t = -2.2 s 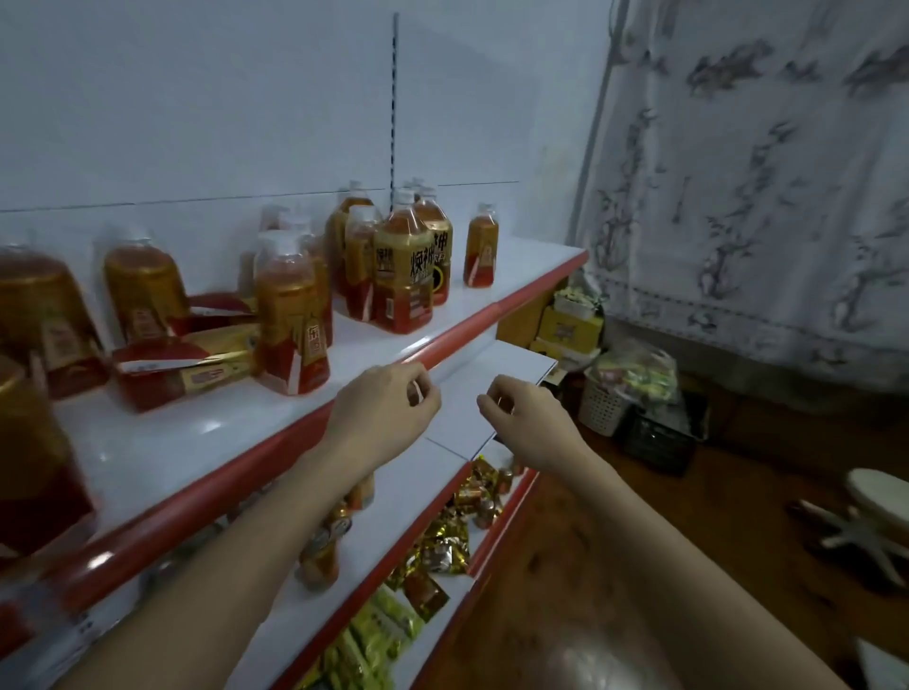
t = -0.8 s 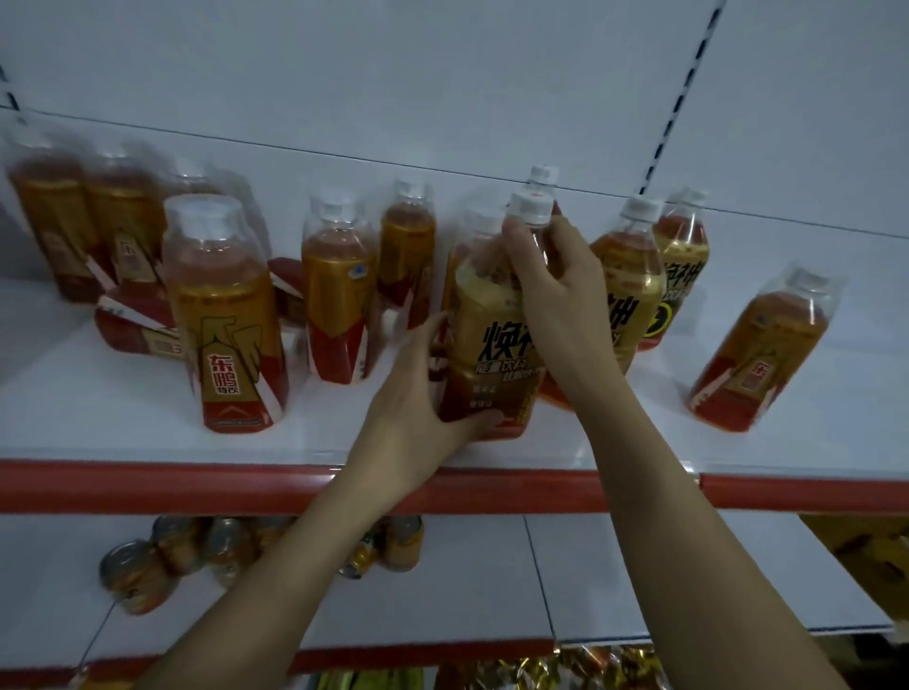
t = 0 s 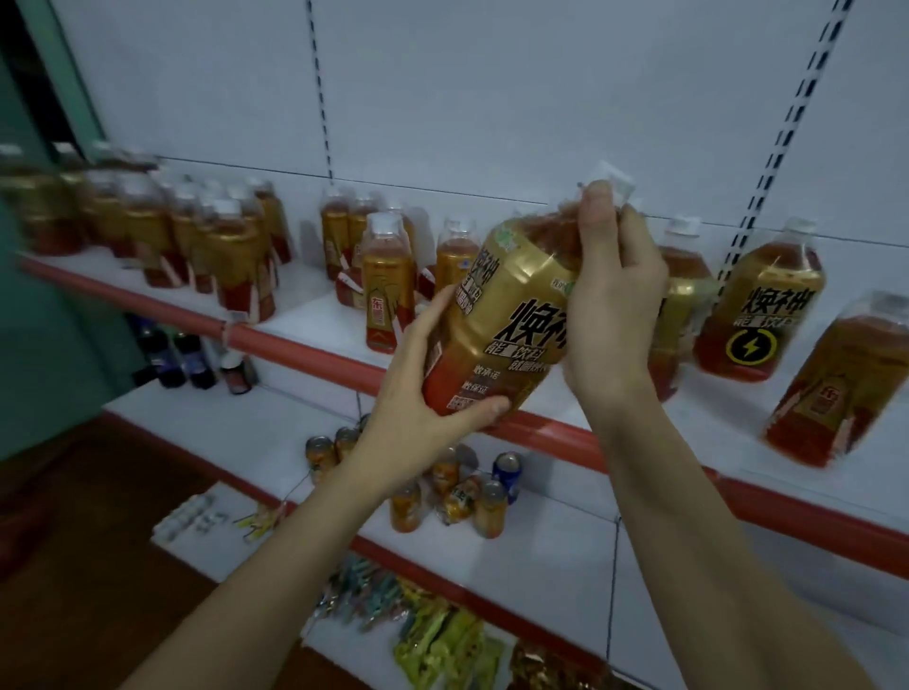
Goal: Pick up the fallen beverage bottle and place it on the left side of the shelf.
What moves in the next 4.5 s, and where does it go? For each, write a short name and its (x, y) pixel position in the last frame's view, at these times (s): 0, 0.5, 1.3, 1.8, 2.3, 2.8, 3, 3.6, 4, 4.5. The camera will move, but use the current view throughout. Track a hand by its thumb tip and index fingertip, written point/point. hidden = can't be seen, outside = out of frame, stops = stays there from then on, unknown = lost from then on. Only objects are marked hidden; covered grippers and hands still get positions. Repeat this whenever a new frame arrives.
large gold energy drink bottle with text label: (518, 306) (164, 439) outside outside outside (5, 167) (47, 179) (87, 192) (35, 175) outside
left hand: (510, 401)/(452, 285) (202, 521)/(119, 412) (6, 385)/outside (9, 289)/outside outside (35, 200)/(12, 165) (85, 217)/(52, 175) (122, 230)/(88, 187) (63, 197)/(58, 170) (3, 165)/(37, 175)
right hand: (594, 184)/(552, 225) (128, 309)/(142, 344) outside outside outside outside/(19, 125) (45, 137)/(54, 132) (86, 157)/(114, 162) (67, 117)/(83, 134) (18, 136)/(32, 165)

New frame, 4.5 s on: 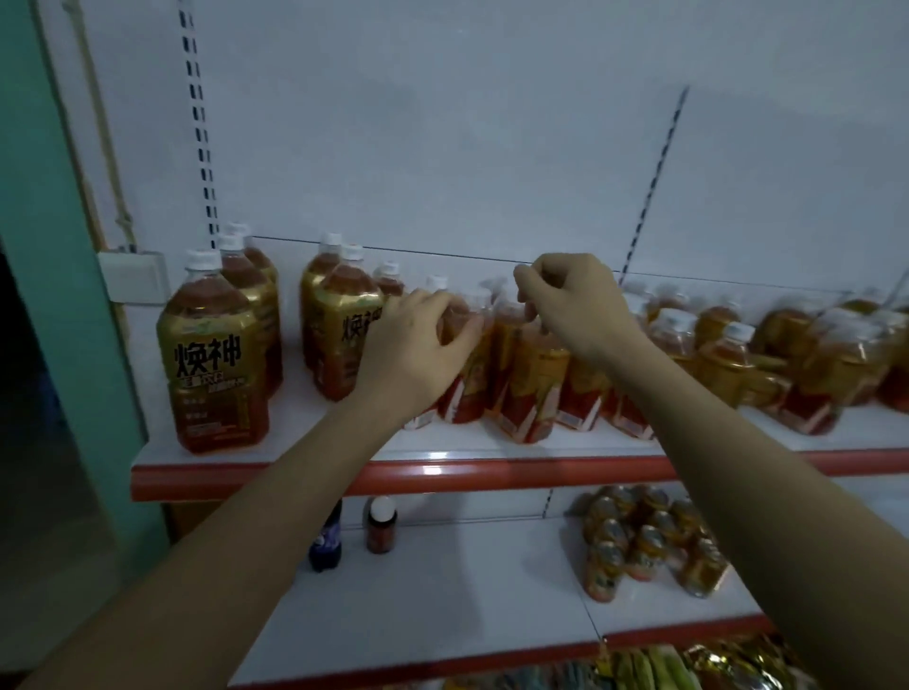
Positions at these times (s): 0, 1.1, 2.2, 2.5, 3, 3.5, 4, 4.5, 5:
left hand: (484, 313)/(468, 317) outside outside outside outside/(901, 368) outside/(901, 367) outside outside outside
right hand: (523, 266)/(526, 307) outside outside outside outside outside outside outside outside

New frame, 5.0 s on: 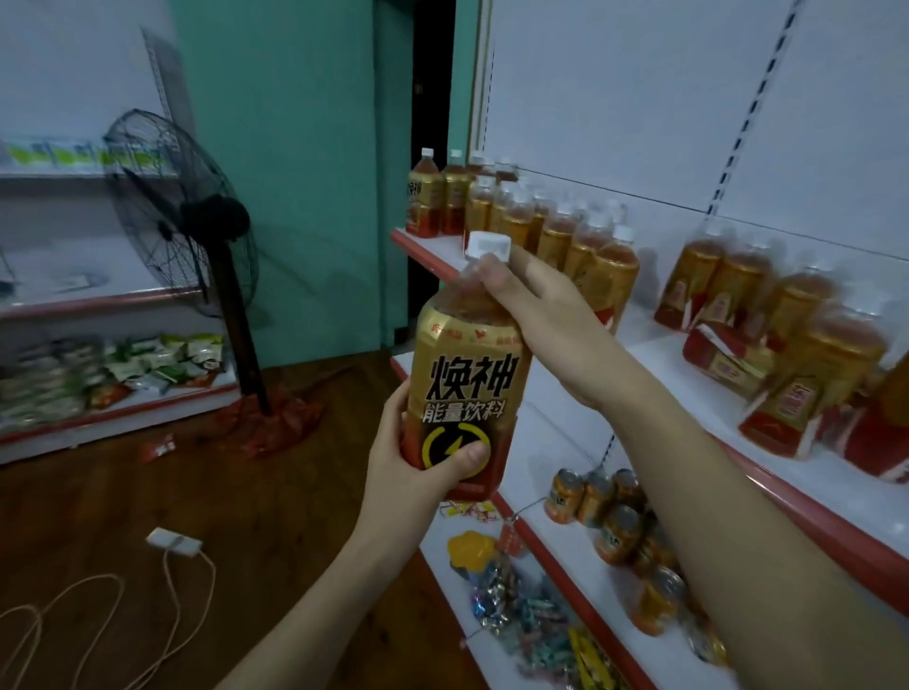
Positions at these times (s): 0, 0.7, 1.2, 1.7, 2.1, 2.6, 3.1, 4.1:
large gold energy drink bottle with lightning logo: (466, 377) (431, 243) (386, 209) (418, 193) (445, 198) (445, 195) (441, 197) hidden
left hand: (493, 449)/(436, 378) (439, 283)/(416, 259) (394, 240)/(388, 217) (422, 222)/(422, 195) (450, 223)/(449, 195) (446, 217)/(452, 198) (444, 223)/(445, 193) (511, 287)/(527, 282)
right hand: (480, 252)/(463, 282) (438, 182)/(430, 196) (389, 155)/(395, 159) (418, 141)/(425, 150) (455, 162)/(462, 167) (456, 166)/(473, 162) (445, 171)/(462, 148) (534, 269)/(522, 296)

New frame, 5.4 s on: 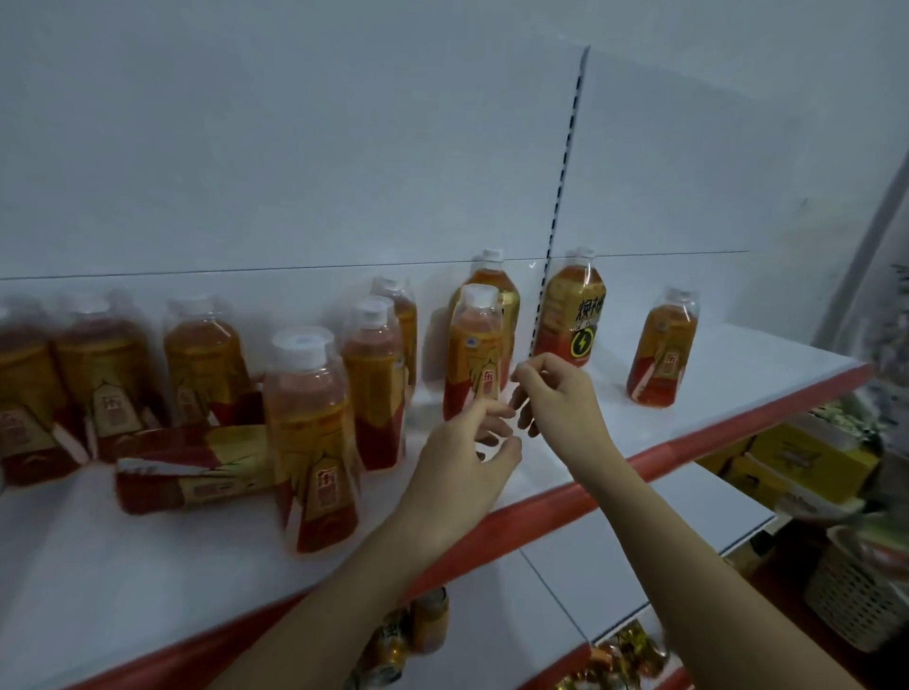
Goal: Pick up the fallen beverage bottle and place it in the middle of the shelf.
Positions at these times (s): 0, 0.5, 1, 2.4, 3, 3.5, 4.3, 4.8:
large gold energy drink bottle with lightning logo: (496, 292) (496, 292) (484, 307) (577, 332) (548, 519) hidden hidden hidden
left hand: (518, 434)/(520, 408) (572, 359)/(510, 325) unknown
right hand: (524, 371)/(516, 388) (531, 303)/(532, 298) (465, 264)/(481, 262) (605, 269)/(609, 286) (627, 423)/(622, 434) unknown

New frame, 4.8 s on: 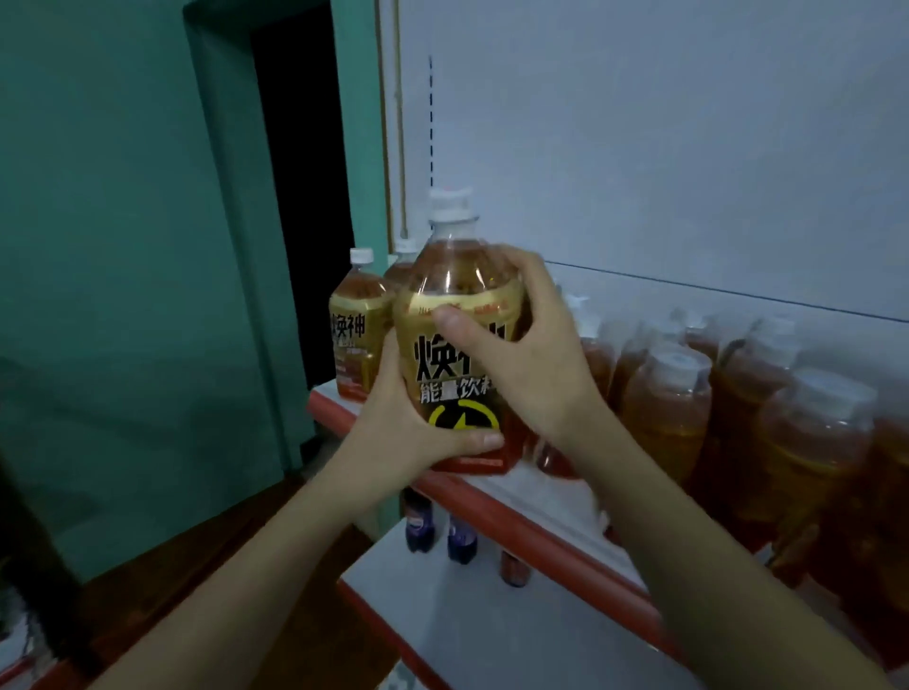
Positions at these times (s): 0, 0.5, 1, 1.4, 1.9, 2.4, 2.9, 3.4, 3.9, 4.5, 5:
large gold energy drink bottle with lightning logo: (460, 344) (447, 225) (455, 345) (481, 378) (523, 384) (532, 374) (536, 366) (565, 342) (565, 345) (565, 333) (561, 339)
small gold and red drink bottle: hidden hidden hidden (519, 297) (519, 297) (519, 297) (519, 297) (519, 297) (523, 306) (530, 179) (780, 243)
small gold and red bottle with clear cup cap: (508, 374) (508, 374) (531, 371) (551, 369) (600, 390) (597, 380) stops
small gold and red bottle with clear cup cap: (573, 389) (573, 389) (562, 417) (589, 423) (644, 425) (667, 392) stops
small gold and red bottle with clear cup cap: (644, 452) (644, 452) (644, 452) (644, 452) (648, 451) (609, 425) (609, 425) (609, 425) (609, 425) (609, 425) (654, 449)
left hand: (507, 435)/(447, 334) (446, 263)/(431, 216) (451, 386)/(441, 327) (489, 427)/(467, 361) (530, 424)/(490, 349) (542, 415)/(496, 340) (547, 404)/(497, 339) (576, 378)/(524, 325) (562, 382)/(532, 318) (538, 371)/(536, 296) (683, 505)/(650, 386)
right hand: (434, 317)/(470, 258) (536, 141)/(500, 184) (516, 322)/(524, 296) (525, 333)/(556, 297) (576, 343)/(616, 310) (569, 319)/(580, 290) (606, 305)/(613, 306) (641, 265)/(641, 278) (547, 278)/(541, 275) (600, 100)/(600, 93) outside

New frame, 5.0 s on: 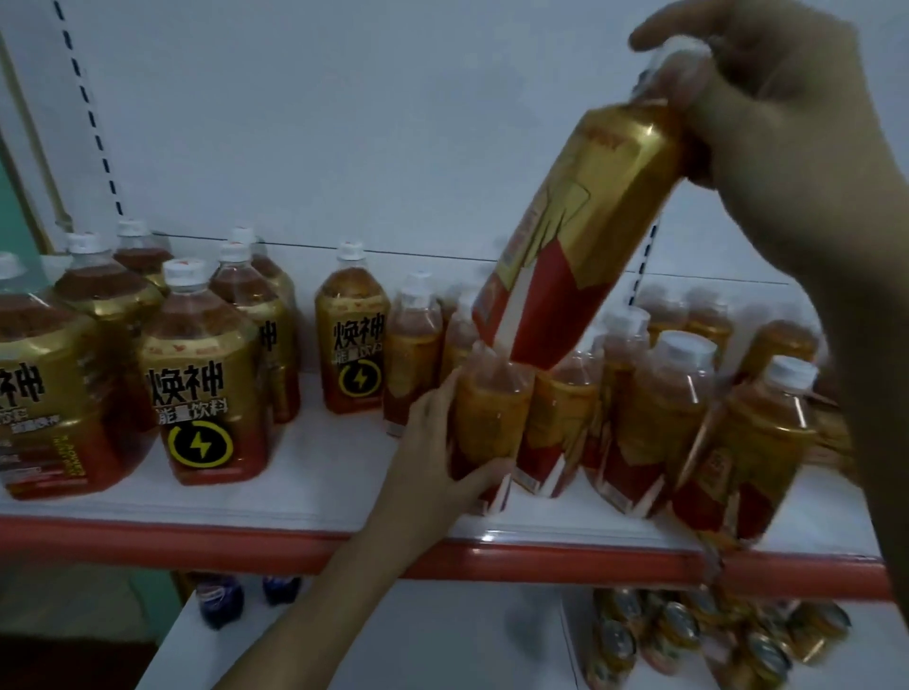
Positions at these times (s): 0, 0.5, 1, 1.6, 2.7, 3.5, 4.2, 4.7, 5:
small gold and red drink bottle: (582, 228) (621, 434) (808, 315) (881, 432) (894, 487) hidden hidden hidden hidden
small gold and red bottle with clear cup cap: (490, 424) (510, 410) (530, 418) (610, 410) (649, 413) hidden hidden hidden hidden
left hand: (517, 461)/(463, 364) (533, 456)/(471, 379) (558, 484)/(505, 387) (643, 478)/(574, 384) (691, 462)/(659, 431) outside outside outside outside
right hand: (677, 63)/(638, 55) (624, 351)/(600, 326) outside outside (827, 396)/(844, 458) outside outside outside outside

